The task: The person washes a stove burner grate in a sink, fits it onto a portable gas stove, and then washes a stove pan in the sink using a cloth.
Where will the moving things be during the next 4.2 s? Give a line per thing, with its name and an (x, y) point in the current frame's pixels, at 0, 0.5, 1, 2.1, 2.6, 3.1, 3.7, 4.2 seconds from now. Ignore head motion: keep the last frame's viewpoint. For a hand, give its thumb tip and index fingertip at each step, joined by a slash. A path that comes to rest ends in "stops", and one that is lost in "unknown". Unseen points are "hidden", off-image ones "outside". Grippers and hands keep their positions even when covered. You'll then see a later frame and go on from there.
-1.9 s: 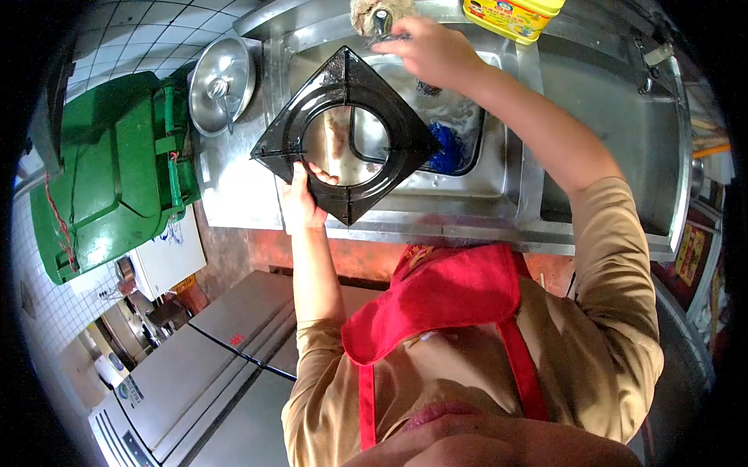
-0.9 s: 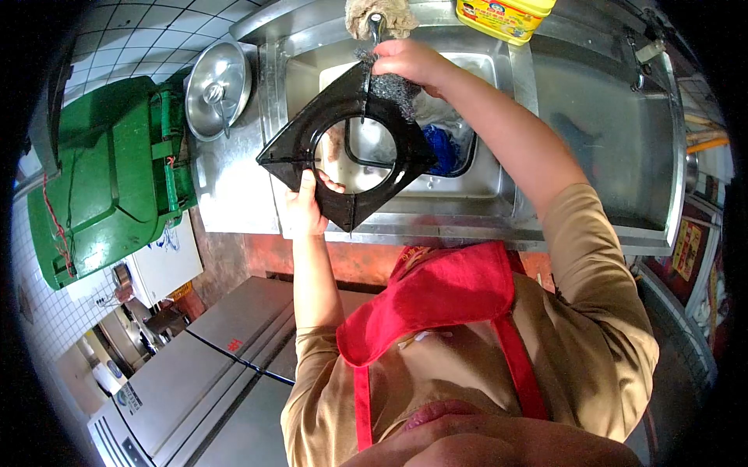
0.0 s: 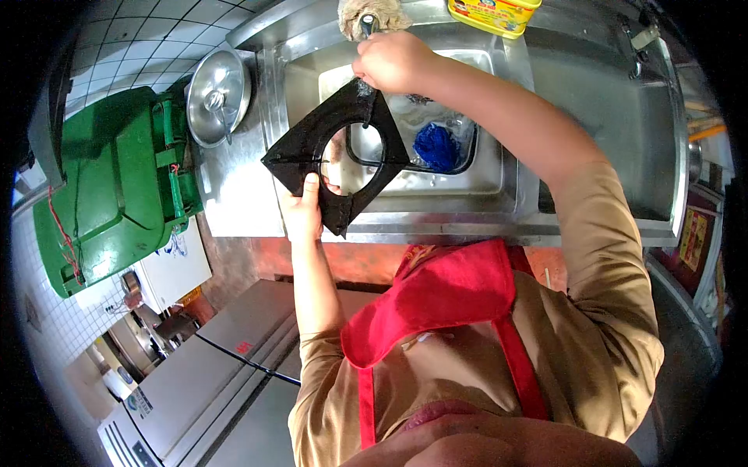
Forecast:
black square burner grate: (340, 155) (340, 155) (343, 155) (344, 158) (348, 155) (346, 152) (343, 148) (322, 152)
steel wool scrubber: (392, 89) (401, 98) (414, 87) hidden hidden hidden hidden hidden
left hand: (312, 172)/(319, 177) (313, 172)/(323, 176) (316, 174)/(323, 178) (315, 174)/(319, 176) (318, 172)/(324, 175) (313, 169)/(321, 172) (312, 163)/(319, 165) (317, 170)/(308, 157)
right hand: (370, 77)/(370, 73) (376, 78)/(374, 75) (389, 57)/(389, 52) (318, 131)/(319, 125) (325, 134)/(317, 120) (328, 110)/(319, 96) (312, 112)/(309, 98) (305, 165)/(304, 159)

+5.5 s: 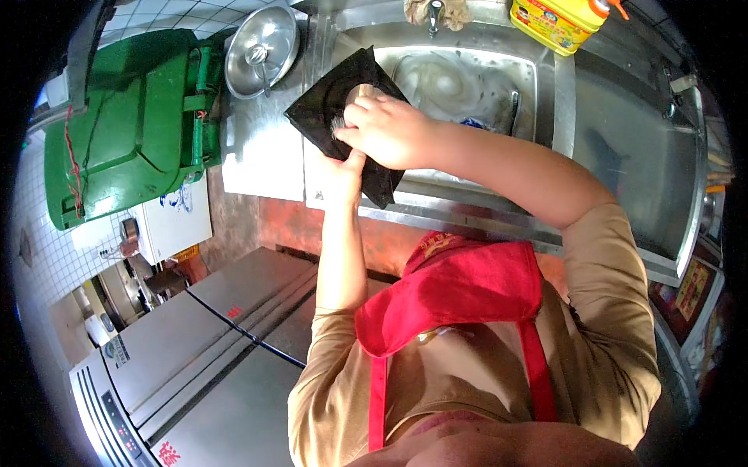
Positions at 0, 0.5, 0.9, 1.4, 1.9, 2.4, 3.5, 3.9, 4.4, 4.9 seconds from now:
black square burner grate: (354, 119) (355, 122) (358, 124) (354, 126) (342, 130) (338, 108) (334, 97) (319, 96) (338, 88) (327, 111)
steel wool scrubber: (340, 124) hidden hidden hidden (391, 141) hidden hidden (412, 145) (435, 110) (457, 93)
left hand: (366, 142)/(352, 127) (364, 144)/(344, 128) (361, 142)/(348, 131) (358, 150)/(344, 138) (317, 146)/(330, 146) (286, 145)/(312, 139) (292, 130)/(310, 128) (284, 135)/(303, 129) (241, 191)/(284, 127) (275, 141)/(289, 138)
right hand: (362, 144)/(347, 130) (356, 138)/(337, 122) (353, 150)/(343, 130) (356, 158)/(352, 143) (380, 110)/(356, 107) (386, 175)/(369, 162) (398, 154)/(383, 149) (401, 121)/(395, 112) (417, 86)/(408, 80) (444, 68)/(445, 54)

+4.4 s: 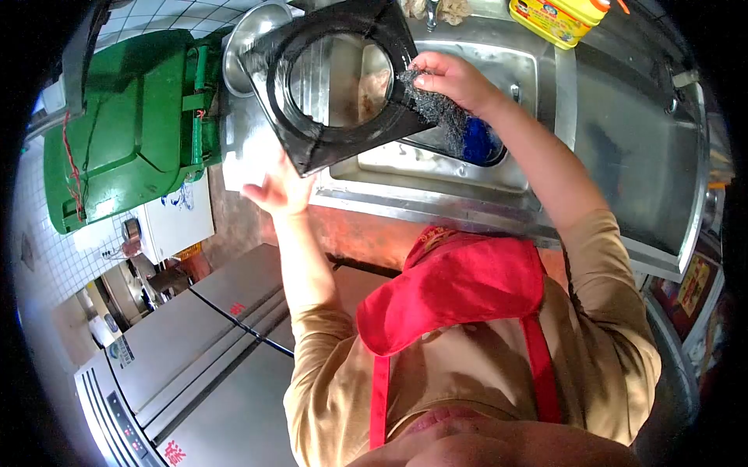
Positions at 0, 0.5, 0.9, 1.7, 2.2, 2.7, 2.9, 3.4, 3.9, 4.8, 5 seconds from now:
black square burner grate: (337, 84) (326, 108) (331, 106) (328, 110) (333, 113) (327, 112) (348, 111) (340, 110) (336, 104) (329, 91) (329, 95)
steel wool scrubber: (435, 105) (457, 88) (399, 86) (394, 82) (465, 64) (382, 73) (377, 56) hidden hidden (363, 138) (366, 139)
left hand: (240, 190)/(283, 125) (275, 139)/(288, 136) (288, 149)/(302, 145) (291, 155)/(305, 152) (287, 160)/(303, 156) (282, 160)/(297, 155) (300, 153)/(316, 152) (295, 154)/(310, 151) (288, 149)/(304, 146) (287, 131)/(302, 128) (288, 136)/(302, 134)
right hand: (416, 81)/(407, 75) (444, 63)/(444, 48) (406, 100)/(404, 88) (403, 95)/(396, 87) (448, 31)/(442, 22) (407, 78)/(390, 75) (405, 61)/(396, 55) (416, 69)/(414, 62) (416, 74)/(407, 72) (381, 149)/(372, 141) (399, 137)/(385, 133)

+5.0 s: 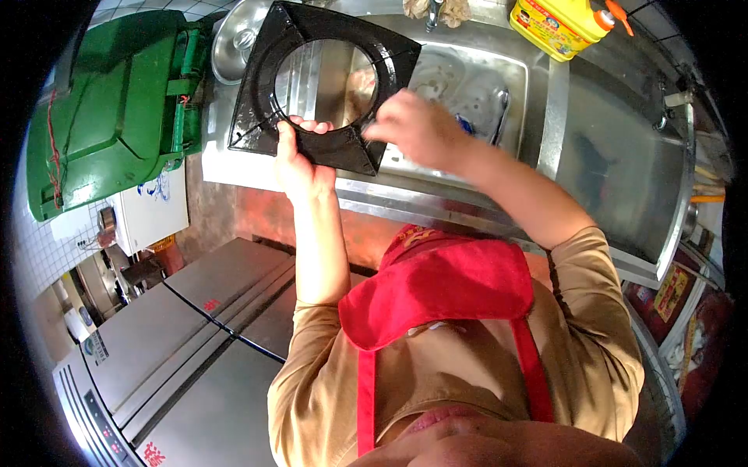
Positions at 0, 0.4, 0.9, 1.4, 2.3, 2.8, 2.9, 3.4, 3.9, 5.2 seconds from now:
black square burner grate: (325, 86) (326, 89) (317, 91) (321, 85) (308, 79) (318, 102) (324, 108) (329, 102) (327, 100) (318, 120)
steel wool scrubber: (358, 134) (364, 135) hidden hidden (417, 144) (445, 131) (444, 129) (382, 91) (387, 84) (367, 79)
left hand: (278, 126)/(292, 125) (279, 129)/(295, 127) (272, 131)/(286, 130) (277, 121)/(289, 123) (275, 126)/(291, 121) (213, 208)/(274, 123) (250, 141)/(280, 128) (277, 141)/(292, 137) (279, 152)/(294, 147) (293, 162)/(309, 157)
right hand: (393, 134)/(379, 130) (388, 143)/(375, 140) (395, 119)/(385, 113) (393, 148)/(381, 143) (395, 117)/(381, 113) (413, 106)/(397, 100) (412, 106)/(398, 99) (401, 108)/(401, 99) (414, 106)/(412, 96) (394, 104)/(372, 83)

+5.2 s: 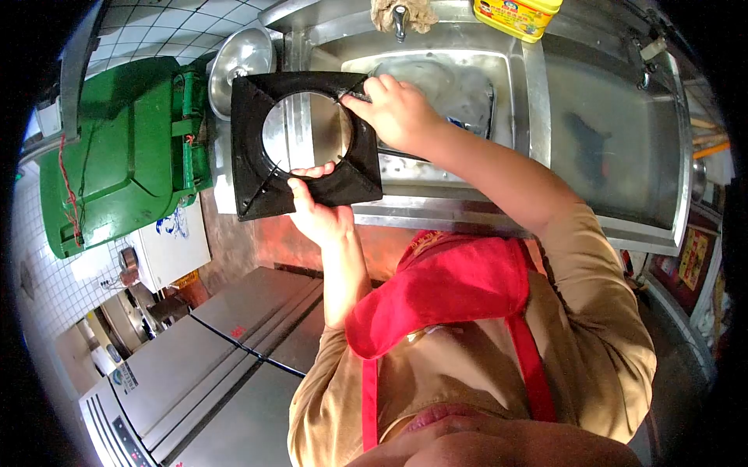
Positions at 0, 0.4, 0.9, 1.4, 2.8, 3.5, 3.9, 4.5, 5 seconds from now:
black square burner grate: (305, 140) (305, 138) (304, 138) (304, 138) (284, 179) (302, 152) (333, 134) (356, 115) (361, 97)
steel wool scrubber: (348, 97) (350, 95) (364, 107) (360, 148) (374, 79) (322, 43) hidden hidden hidden
blue cloth: (456, 123) (456, 123) (456, 123) (456, 123) (456, 123) (456, 123) (455, 107) (398, 110) (384, 126)
right hand: (373, 115)/(349, 100) (365, 114)/(351, 101) (383, 122)/(358, 113) (390, 156)/(358, 155) (378, 60)/(375, 60) (395, 90)/(399, 80) (448, 123)/(447, 101) (405, 115)/(404, 101) (395, 133)/(394, 117)

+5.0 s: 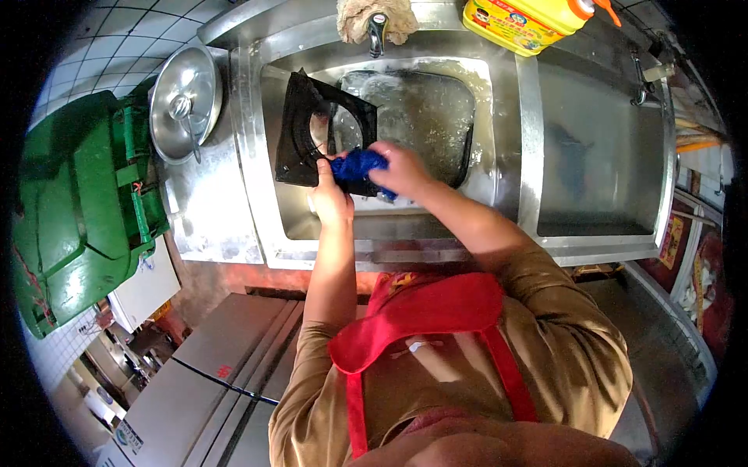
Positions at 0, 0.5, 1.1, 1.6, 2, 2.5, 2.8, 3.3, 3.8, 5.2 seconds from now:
black square burner grate: (327, 131) (333, 155) (337, 156) (309, 159) (336, 157) (348, 156) (351, 155) (289, 159) (428, 166) (573, 149)
blue cloth: (360, 170) (401, 135) (365, 143) (421, 121) (365, 129) (374, 115) (394, 117) (396, 118) (406, 126) (406, 126)
left hand: (319, 161)/(329, 154) (314, 177)/(327, 172) (326, 174)/(323, 156) (299, 184)/(295, 166) (331, 172)/(330, 160) (342, 177)/(349, 182) (344, 179)/(350, 186) (278, 192)/(284, 194) (382, 176)/(398, 158) (491, 203)/(487, 194)
right hand: (372, 174)/(369, 153) (411, 136)/(412, 117) (371, 153)/(364, 131) (431, 125)/(440, 111) (365, 144)/(366, 127) (381, 89)/(394, 85) (405, 97)/(398, 98) (387, 152)/(395, 121) (472, 166)/(486, 142) (589, 160)/(596, 155)

